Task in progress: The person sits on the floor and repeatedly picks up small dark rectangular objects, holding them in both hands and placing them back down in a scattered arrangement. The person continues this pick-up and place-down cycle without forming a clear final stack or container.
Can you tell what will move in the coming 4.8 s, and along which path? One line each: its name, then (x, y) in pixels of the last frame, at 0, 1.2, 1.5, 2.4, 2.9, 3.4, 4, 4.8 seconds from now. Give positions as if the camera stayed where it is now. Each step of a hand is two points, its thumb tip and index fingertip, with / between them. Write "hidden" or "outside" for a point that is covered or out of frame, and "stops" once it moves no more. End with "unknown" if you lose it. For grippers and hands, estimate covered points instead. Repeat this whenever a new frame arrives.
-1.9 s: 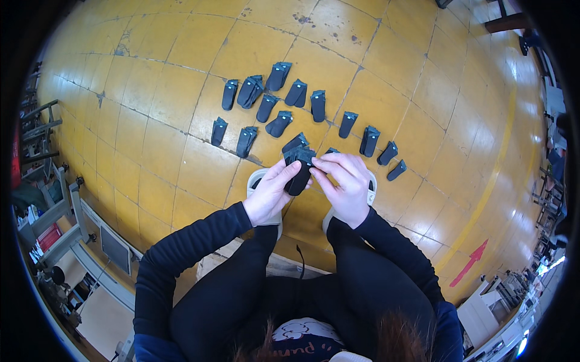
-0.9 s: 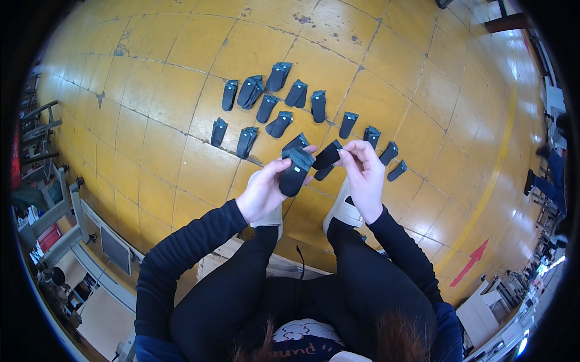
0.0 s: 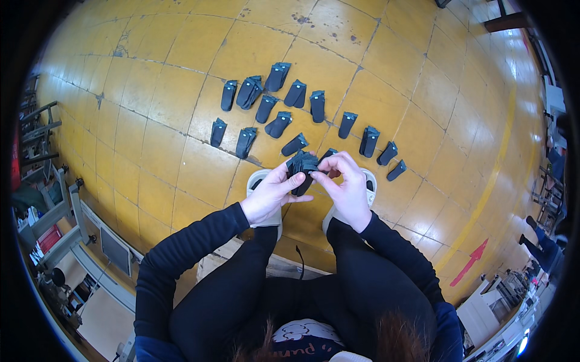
stack of dark fabric pieces: (301, 172) (300, 172) (298, 173) (286, 180) (287, 178) (284, 175) (276, 173) (284, 181)
small bunch of dark fabric pieces: (306, 181) (307, 183) (306, 184) (320, 170) (317, 166) (313, 165) (312, 164) (317, 165)
left hand: (301, 171)/(309, 155) (299, 172)/(309, 156) (294, 167)/(306, 157) (283, 193)/(305, 177) (286, 191)/(304, 172) (284, 185)/(300, 168) (275, 181)/(291, 165) (278, 190)/(299, 174)
right hand: (317, 177)/(323, 169) (317, 179)/(318, 169) (317, 181)/(319, 175) (337, 163)/(337, 158) (326, 166)/(329, 154) (325, 165)/(326, 156) (327, 168)/(325, 152) (328, 168)/(327, 156)

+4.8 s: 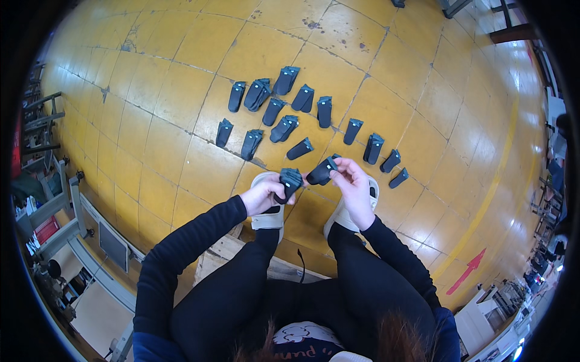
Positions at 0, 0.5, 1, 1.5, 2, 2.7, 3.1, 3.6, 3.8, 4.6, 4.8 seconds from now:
stack of dark fabric pieces: (288, 185) (260, 132) (262, 141) (302, 175) (300, 174) (294, 178) (300, 184) (249, 134) (239, 117) (295, 154) (299, 168)
dark fabric piece with green edge: hidden hidden hidden hidden (303, 184) (318, 183) (329, 170) hidden hidden hidden hidden
dark fabric piece with green edge: hidden hidden hidden hidden hidden hidden hidden hidden hidden (296, 160) (306, 176)
left hand: (282, 193)/(303, 178) (263, 137)/(269, 128) (260, 140)/(270, 133) (300, 172)/(311, 167) (298, 169)/(310, 167) (302, 180)/(305, 169) (306, 188)/(314, 178) (257, 131)/(259, 122) (247, 113)/(248, 110) (291, 146)/(298, 143) (302, 164)/(306, 152)
right hand: (332, 173)/(332, 162) (330, 177)/(328, 166) (331, 177)/(328, 168) (324, 181)/(323, 167) (320, 189)/(322, 185) (331, 181)/(331, 176) (343, 169)/(343, 163) (339, 182)/(337, 176) (335, 178)/(333, 173) (323, 179)/(322, 173) (320, 180)/(320, 173)

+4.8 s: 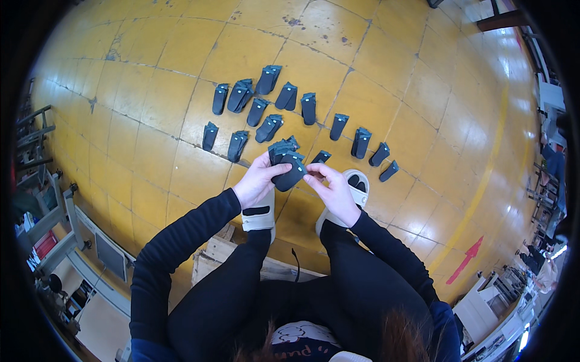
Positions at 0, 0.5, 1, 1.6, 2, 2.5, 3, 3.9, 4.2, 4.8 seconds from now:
stack of dark fabric pieces: (285, 167) (277, 171) (276, 190) (271, 191) (275, 195) (272, 194) (273, 193) (288, 193) (286, 187) (283, 184)
dark fabric piece with green edge: (290, 176) (316, 168) (355, 164) (351, 181) (360, 178) (390, 179) (388, 173) stops
left hand: (288, 163)/(292, 151) (276, 163)/(285, 164) (277, 186)/(283, 182) (280, 195)/(282, 190) (280, 202)/(280, 197) (275, 195)/(279, 195) (278, 203)/(281, 192) (291, 196)/(298, 187) (289, 189)/(296, 181) (286, 185)/(294, 177)
right hand: (306, 178)/(307, 171) (326, 169)/(325, 165) (360, 166)/(359, 162) (357, 176)/(357, 173) (368, 173)/(367, 172) (397, 179)/(397, 178) (388, 176)/(396, 173) (303, 193)/(302, 189) (308, 185)/(302, 184) (305, 187)/(303, 184)

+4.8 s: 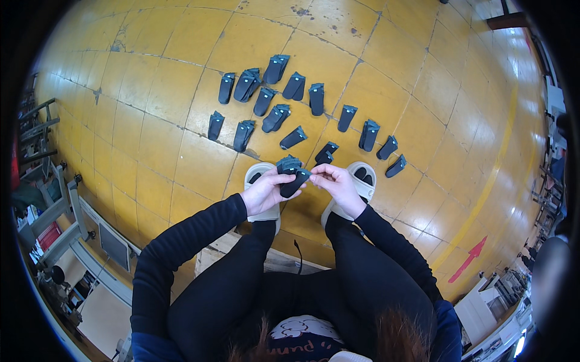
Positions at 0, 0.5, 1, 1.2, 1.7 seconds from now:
stack of dark fabric pieces: (290, 175) (289, 175) (277, 170) (279, 172) (254, 160)
dark fabric piece with green edge: (295, 183) (293, 183) (318, 186) (334, 179) (377, 208)
left hand: (293, 176)/(301, 168) (295, 182)/(300, 170) (282, 170)/(287, 159) (283, 172)/(289, 161) (253, 160)/(259, 147)
right hand: (312, 178)/(310, 175) (312, 179)/(311, 178) (328, 182)/(330, 183) (345, 176)/(345, 178) (388, 211)/(386, 211)

